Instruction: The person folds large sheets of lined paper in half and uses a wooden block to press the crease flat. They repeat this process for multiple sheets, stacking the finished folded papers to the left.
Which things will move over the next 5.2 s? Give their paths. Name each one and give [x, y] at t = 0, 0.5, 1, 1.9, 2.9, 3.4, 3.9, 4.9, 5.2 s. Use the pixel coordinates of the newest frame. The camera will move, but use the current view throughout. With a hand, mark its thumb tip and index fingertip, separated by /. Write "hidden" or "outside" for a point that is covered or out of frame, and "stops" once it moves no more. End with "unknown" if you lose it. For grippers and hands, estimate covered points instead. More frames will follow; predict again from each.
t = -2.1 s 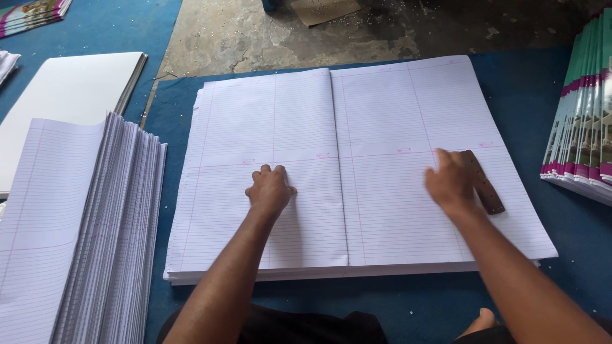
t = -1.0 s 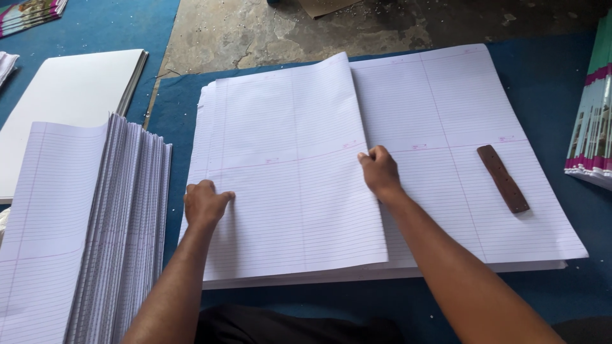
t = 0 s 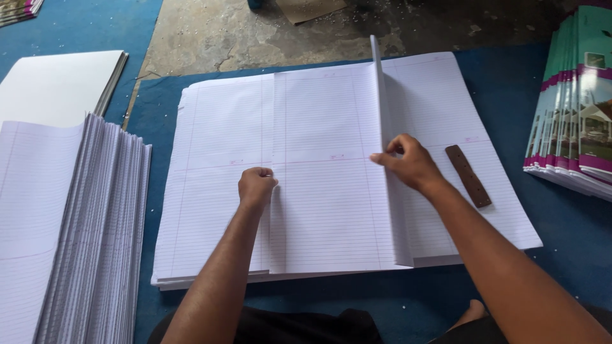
folded lined paper sheets: [339, 167] [333, 165] [320, 163] [314, 164] stops
dark brown wooden block: [469, 176] [469, 176] [469, 176] [469, 176] [469, 176] [469, 176] [469, 176] [349, 165] [355, 178]
left hand: [275, 181]/[271, 174] [277, 180]/[273, 172] [280, 179]/[272, 174] [279, 176]/[275, 175] [276, 176]/[273, 173] [283, 170]/[286, 169] [299, 191]/[296, 151] [316, 196]/[304, 152] [315, 195]/[304, 149]
right hand: [373, 157]/[389, 153] [359, 167]/[358, 145] [331, 175]/[349, 142] [316, 182]/[333, 147] [309, 190]/[329, 150] [360, 157]/[367, 133] [459, 171]/[474, 164] [348, 172]/[334, 157] [353, 186]/[338, 173]

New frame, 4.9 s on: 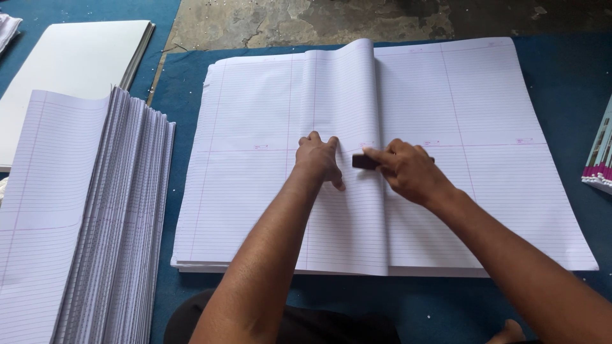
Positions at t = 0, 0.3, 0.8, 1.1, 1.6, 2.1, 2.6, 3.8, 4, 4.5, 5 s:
folded lined paper sheets: [343, 158] [344, 157] [341, 154] [343, 152] [345, 150] [344, 144] [342, 145] [342, 156] stops
dark brown wooden block: [384, 162] [389, 177] [389, 151] [386, 127] [382, 87] [376, 59] [378, 48] [393, 134] [395, 151] [398, 195] [399, 245]
left hand: [342, 191]/[333, 143] [341, 191]/[332, 140] [339, 193]/[335, 132] [339, 193]/[336, 131] [340, 189]/[335, 130] [339, 186]/[335, 129] [338, 186]/[334, 130] [343, 193]/[326, 143] [344, 190]/[322, 155] [343, 187]/[320, 152] [341, 187]/[318, 150]
right hand: [380, 169]/[367, 152] [384, 184]/[369, 169] [382, 160]/[370, 144] [378, 138]/[371, 121] [376, 100]/[374, 82] [373, 69]/[376, 52] [376, 57]/[384, 44] [383, 140]/[379, 124] [385, 157]/[377, 140] [387, 198]/[373, 181] [394, 245]/[375, 233]

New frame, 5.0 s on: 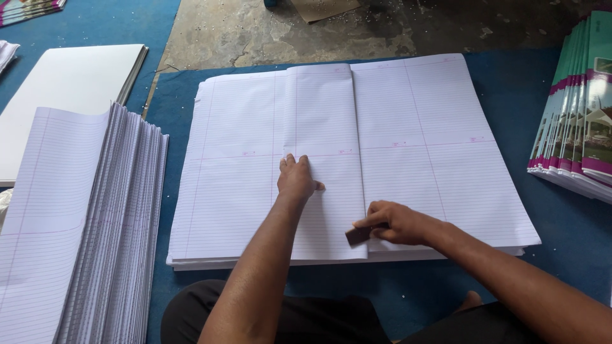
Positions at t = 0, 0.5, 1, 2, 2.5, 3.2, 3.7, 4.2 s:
folded lined paper sheets: [324, 159] [319, 159] [324, 160] [315, 159] [323, 151] [354, 137] [345, 155] [325, 158]
dark brown wooden block: [371, 231] [374, 247] [438, 175] [497, 187] [527, 194] stops
left hand: [324, 188]/[304, 156] [319, 189]/[298, 156] [315, 182]/[312, 166] [350, 175]/[335, 149] [344, 145]/[340, 137] [327, 129]/[325, 117] [327, 175]/[316, 169] [299, 169]/[285, 158]
right hand: [371, 236]/[355, 227] [375, 251]/[357, 243] [427, 173]/[424, 162] [517, 173]/[514, 165] [410, 168]/[412, 166] [387, 161]/[378, 170] [373, 184]/[378, 179] [345, 188]/[353, 167]

